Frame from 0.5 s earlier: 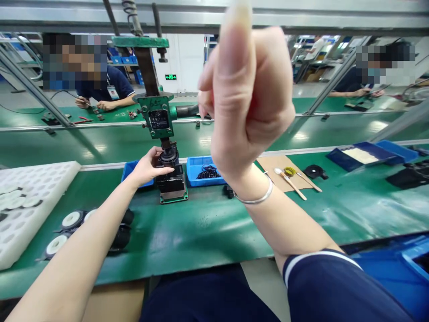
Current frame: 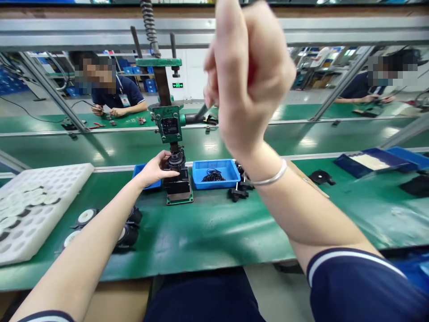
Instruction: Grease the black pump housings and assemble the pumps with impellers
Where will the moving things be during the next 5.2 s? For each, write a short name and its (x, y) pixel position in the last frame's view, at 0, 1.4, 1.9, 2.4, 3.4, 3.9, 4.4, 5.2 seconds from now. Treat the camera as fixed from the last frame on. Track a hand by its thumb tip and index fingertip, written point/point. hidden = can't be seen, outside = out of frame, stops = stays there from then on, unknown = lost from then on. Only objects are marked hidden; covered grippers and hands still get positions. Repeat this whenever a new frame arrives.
red-handled press lever: (206, 106) (197, 91) stops
assembled black pump: (175, 162) hidden (196, 229) (214, 224) (386, 207) (416, 195) (410, 184) hidden
right hand: (237, 49)/(206, 88) (235, 182)/(230, 179) (253, 202)/(248, 202) (254, 225)/(253, 206) (376, 206)/(391, 204) (401, 195)/(413, 197) (399, 180)/(411, 180) (242, 200)/(234, 198)

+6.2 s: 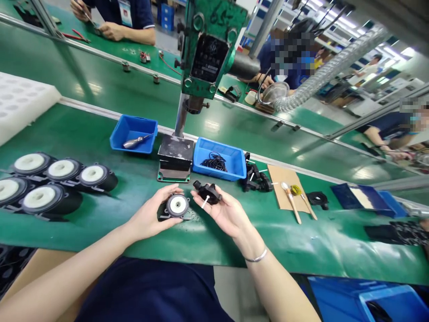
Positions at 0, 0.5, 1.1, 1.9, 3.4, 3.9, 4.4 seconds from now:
red-handled press lever: (267, 25) (267, 25) hidden hidden hidden hidden outside
black pump body with white impeller: (176, 207) (175, 209) (172, 210) (169, 212) (186, 135) (185, 134) (182, 136)
black pump housing with white shaft: (208, 192) (186, 191) (181, 202) (182, 205) (188, 123) stops
left hand: (180, 217)/(179, 186) (181, 221)/(175, 182) (182, 219)/(180, 186) (179, 218)/(181, 194) (193, 143)/(184, 121) stops
right hand: (216, 186)/(208, 187) (188, 188)/(189, 185) (177, 208)/(180, 198) (176, 210)/(183, 199) unknown

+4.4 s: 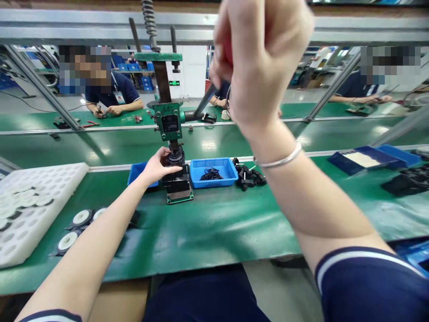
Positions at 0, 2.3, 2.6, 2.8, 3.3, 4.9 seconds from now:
red-handled press lever: (211, 91) (193, 72) stops
black pump body with white impeller: (174, 165) hidden hidden (206, 228) (205, 228) (402, 193)
black pump housing with white shaft: (175, 157) hidden hidden (208, 221) (209, 222) (404, 187)

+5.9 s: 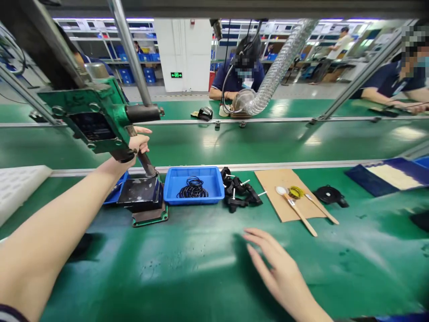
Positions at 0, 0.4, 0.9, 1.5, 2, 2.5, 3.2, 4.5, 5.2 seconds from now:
black pump body with white impeller: (80, 245) (80, 245) (80, 245) (80, 245) (80, 245) (80, 245) (80, 245) (80, 245) (128, 267)
black pump housing with white shaft: (237, 204) (237, 204) (237, 204) (233, 198) (237, 197) (235, 224) (217, 239) (188, 246) (167, 240)
right hand: (252, 250)/(244, 238) (178, 252)/(172, 244) (195, 234)/(189, 227) (233, 208)/(225, 204) (239, 209)/(230, 204) (236, 229)/(229, 216) (217, 245)/(215, 234) (189, 243)/(185, 237) (171, 234)/(165, 233)

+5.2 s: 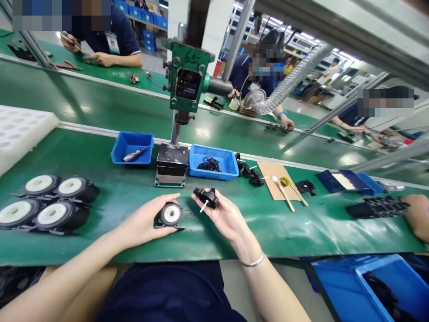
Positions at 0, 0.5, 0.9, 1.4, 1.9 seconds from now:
black pump housing with white shaft: (206, 198) (181, 201) (179, 207) (183, 203) (179, 209)
left hand: (173, 226)/(178, 196) (182, 229)/(176, 193) stops
right hand: (217, 191)/(208, 192) (184, 197)/(184, 195) (179, 212)/(178, 203) (187, 198)/(185, 195) (179, 216)/(178, 206)

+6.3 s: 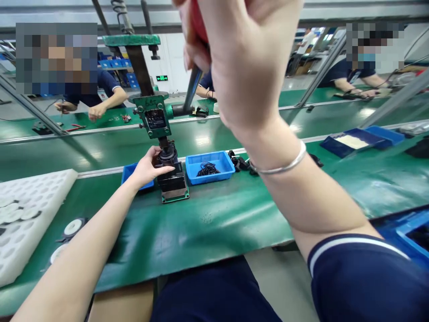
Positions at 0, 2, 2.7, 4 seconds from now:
red-handled press lever: (194, 79) hidden hidden (185, 59)
black pump body with white impeller: (167, 162) (201, 219) (337, 198) hidden
black pump housing with white shaft: (168, 153) (191, 219) (339, 192) hidden
left hand: (174, 170)/(164, 155) (211, 228)/(205, 206) (272, 225)/(266, 205) (121, 237)/(89, 223)

